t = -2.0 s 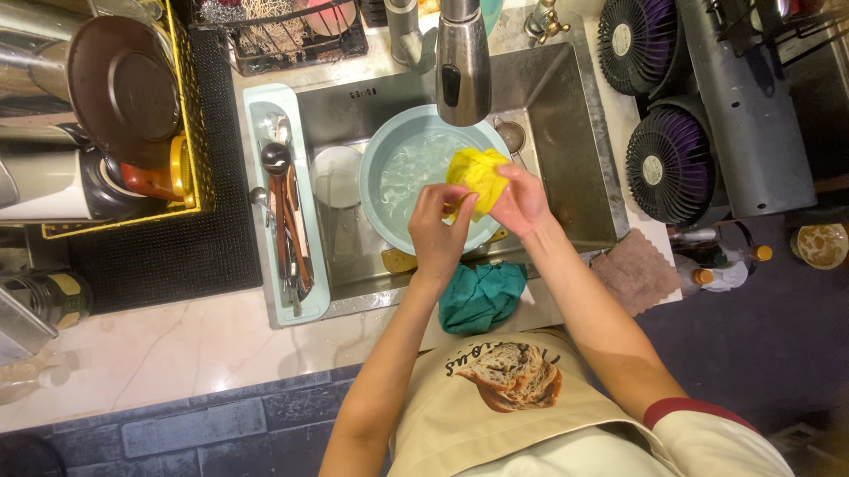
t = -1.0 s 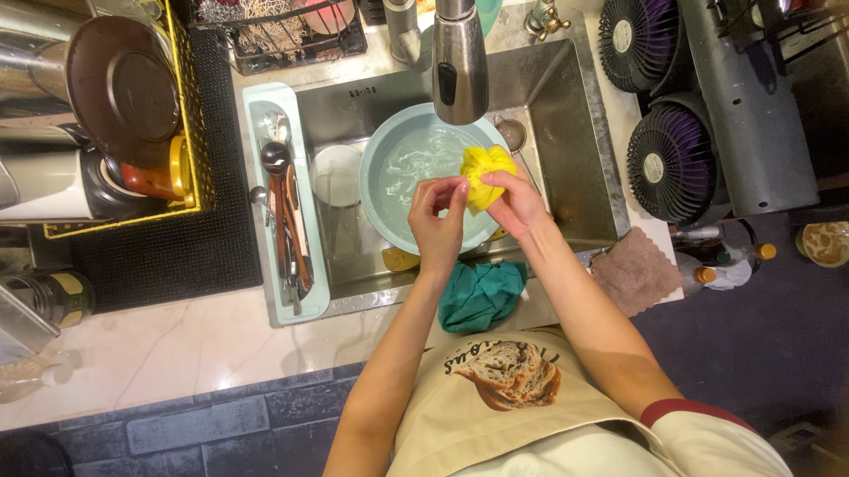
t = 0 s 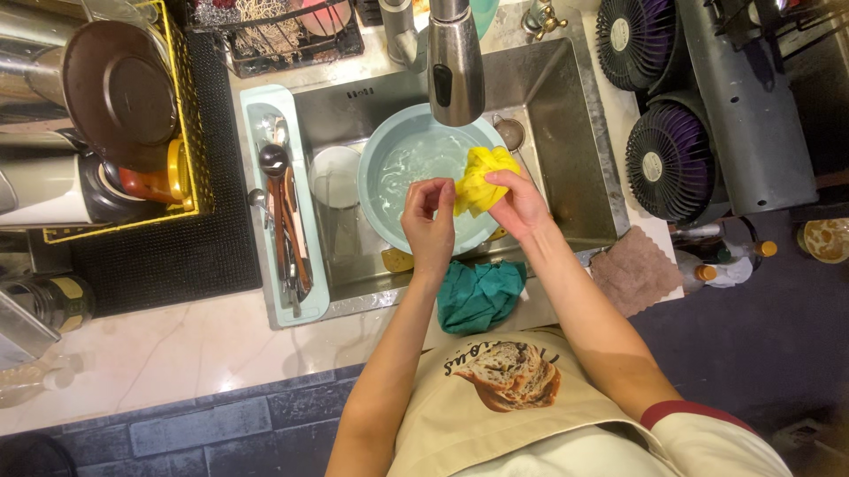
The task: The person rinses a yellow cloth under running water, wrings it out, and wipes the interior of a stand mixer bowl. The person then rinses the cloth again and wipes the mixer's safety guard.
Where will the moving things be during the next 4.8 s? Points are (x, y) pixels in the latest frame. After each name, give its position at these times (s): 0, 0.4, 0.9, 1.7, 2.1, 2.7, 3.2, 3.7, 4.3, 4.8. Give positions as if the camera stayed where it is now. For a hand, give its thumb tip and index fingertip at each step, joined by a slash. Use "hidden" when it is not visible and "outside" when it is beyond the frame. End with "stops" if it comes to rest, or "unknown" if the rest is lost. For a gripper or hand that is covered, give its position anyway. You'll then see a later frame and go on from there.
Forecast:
yellow cloth: (484, 179) (488, 176) (506, 170) (475, 155) (485, 168) (490, 181) (489, 177) (504, 175) (510, 186) (512, 183)
left hand: (449, 186)/(450, 184) (463, 185)/(461, 182) (415, 205)/(411, 202) (501, 187)/(491, 153) (467, 181)/(477, 150) (469, 166)/(480, 169) (462, 165)/(467, 163) (467, 199)/(469, 182) (444, 183)/(445, 180) (434, 217)/(432, 215)
right hand: (490, 176)/(481, 150) (484, 184)/(488, 159) (511, 171)/(515, 147) (484, 168)/(475, 135) (517, 191)/(519, 142) (520, 150)/(500, 164) (517, 143)/(497, 156) (537, 134)/(512, 157) (537, 139)/(513, 153) (537, 140)/(520, 149)

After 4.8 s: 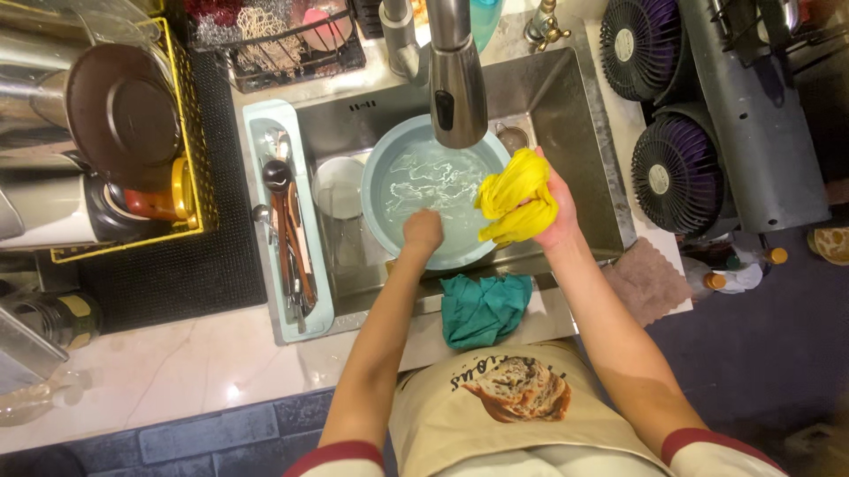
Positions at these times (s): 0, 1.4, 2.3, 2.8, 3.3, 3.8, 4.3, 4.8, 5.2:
left hand: (439, 226)/(437, 224) (510, 217)/(506, 180) (504, 203)/(496, 193) (490, 196)/(487, 190) (486, 198)/(486, 195) (426, 233)/(424, 229) (477, 206)/(478, 195) (503, 200)/(502, 191) (452, 188)/(453, 188)
right hand: (542, 152)/(526, 163) (524, 195)/(512, 170) (521, 196)/(517, 159) (516, 193)/(523, 160) (513, 196)/(524, 172) (536, 209)/(529, 165) (533, 193)/(518, 170) (526, 200)/(509, 185) (534, 189)/(515, 173)

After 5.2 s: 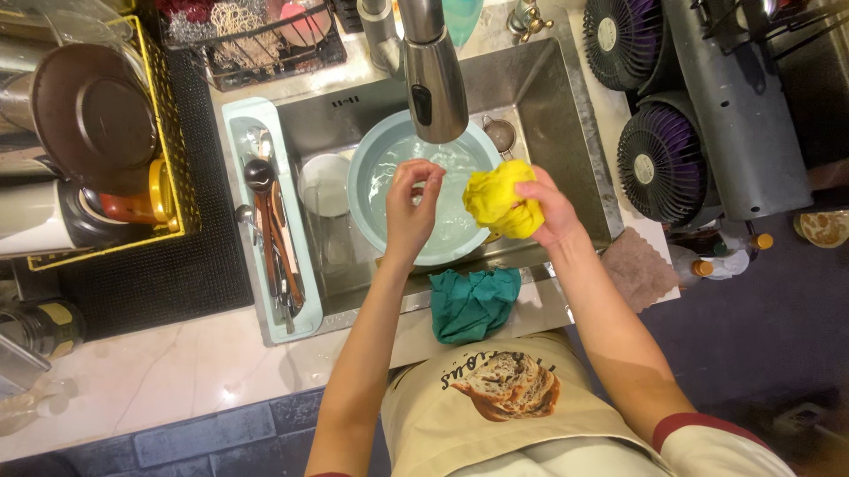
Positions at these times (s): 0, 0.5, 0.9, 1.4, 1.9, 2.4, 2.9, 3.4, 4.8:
yellow cloth: (503, 200) (532, 182) (520, 183) (527, 173) (530, 175) (522, 168) (497, 188) (523, 195) (477, 172)
left hand: (436, 184)/(437, 184) (436, 214)/(435, 207) (493, 199)/(484, 188) (451, 186)/(453, 187) (491, 188)/(489, 175) (427, 238)/(422, 221) (459, 193)/(466, 165) (477, 196)/(479, 180) (470, 182)/(463, 179)
right hand: (518, 183)/(499, 168) (568, 141)/(545, 137) (556, 144)/(530, 143) (568, 138)/(542, 138) (567, 138)/(540, 137) (563, 138)/(523, 133) (512, 193)/(496, 161) (516, 183)/(499, 169) (498, 178)/(492, 176)

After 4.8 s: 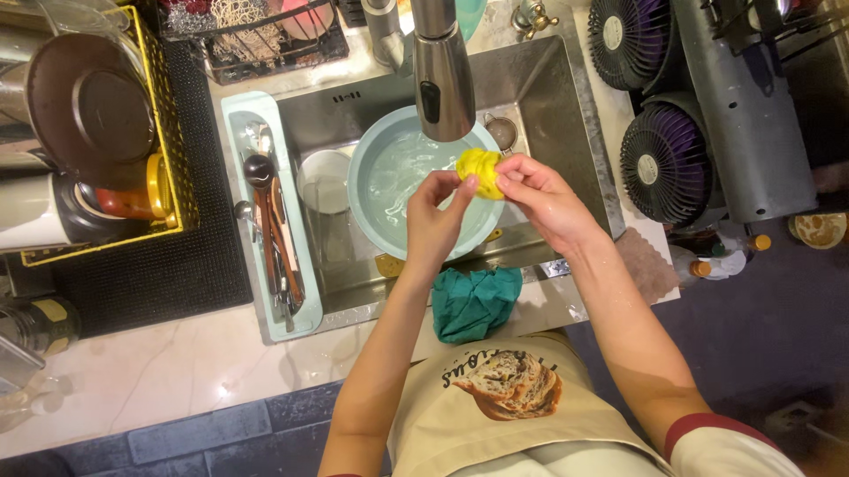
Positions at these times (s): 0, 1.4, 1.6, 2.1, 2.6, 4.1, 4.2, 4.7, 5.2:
yellow cloth: (480, 172) (485, 169) (465, 177) (456, 198) (454, 188) (438, 205) (430, 202) (561, 286) outside
left hand: (473, 182)/(466, 180) (501, 159)/(482, 158) (455, 150)/(446, 144) (414, 198)/(440, 205) (423, 172)/(457, 172) (441, 227)/(430, 192) (433, 224)/(424, 191) (556, 326)/(581, 264) (767, 424)/(796, 419)
right hand: (502, 178)/(495, 176) (450, 197)/(452, 160) (460, 196)/(447, 171) (449, 175)/(452, 166) (436, 168)/(443, 161) (468, 172)/(468, 165) (468, 177)/(471, 167) (550, 295)/(568, 261) outside

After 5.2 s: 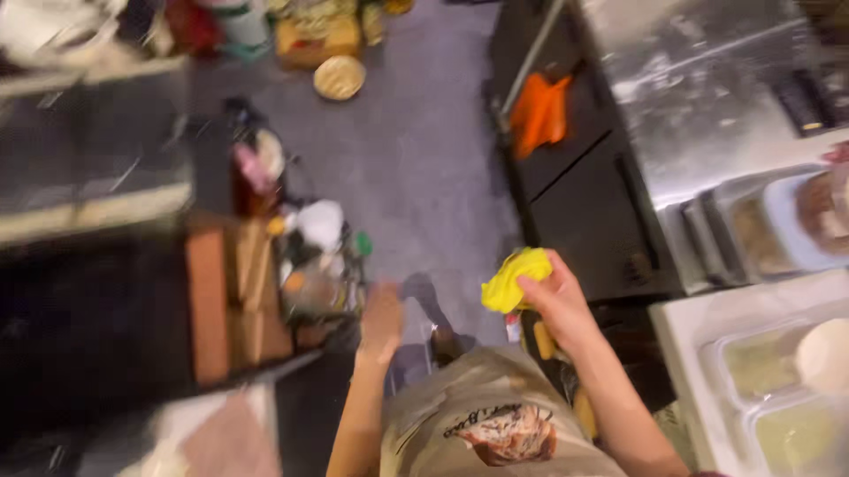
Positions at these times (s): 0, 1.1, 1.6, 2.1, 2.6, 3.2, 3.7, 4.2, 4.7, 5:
yellow cloth: (515, 280) outside outside outside outside outside outside outside outside outside
left hand: (403, 307)/(398, 283) outside outside outside outside outside outside outside outside outside
right hand: (518, 285)/(520, 262) outside outside outside outside outside outside outside outside outside

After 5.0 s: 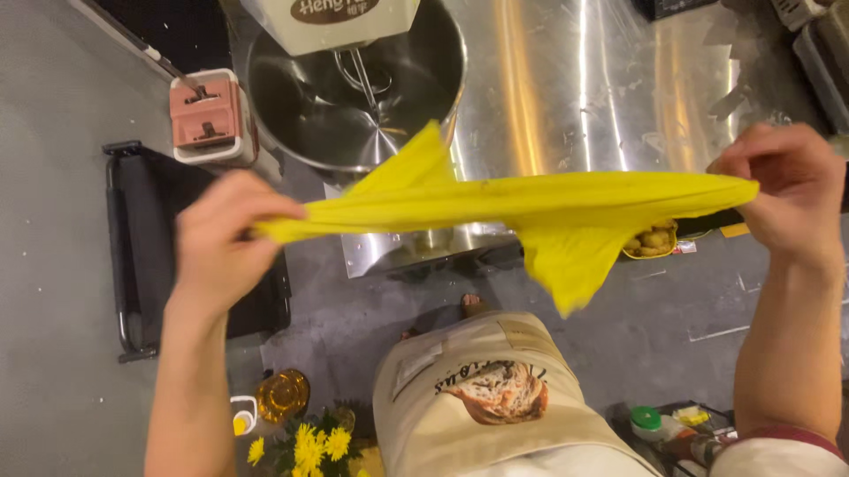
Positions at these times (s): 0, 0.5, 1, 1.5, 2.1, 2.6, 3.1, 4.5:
yellow cloth: (511, 209) (530, 203) (478, 221) (478, 247) (394, 248) (416, 212) (394, 243) outside
left hand: (283, 224)/(291, 208) (275, 232)/(266, 227) (278, 232)/(311, 210) (474, 261)/(484, 227) (360, 233)/(369, 174) (366, 233)/(290, 182) (346, 210)/(276, 148) outside
right hand: (715, 190)/(733, 179) (759, 149)/(725, 151) (676, 143)/(654, 136) (531, 271)/(504, 195) (469, 277)/(466, 211) (483, 183)/(481, 141) (466, 242)/(420, 239) outside

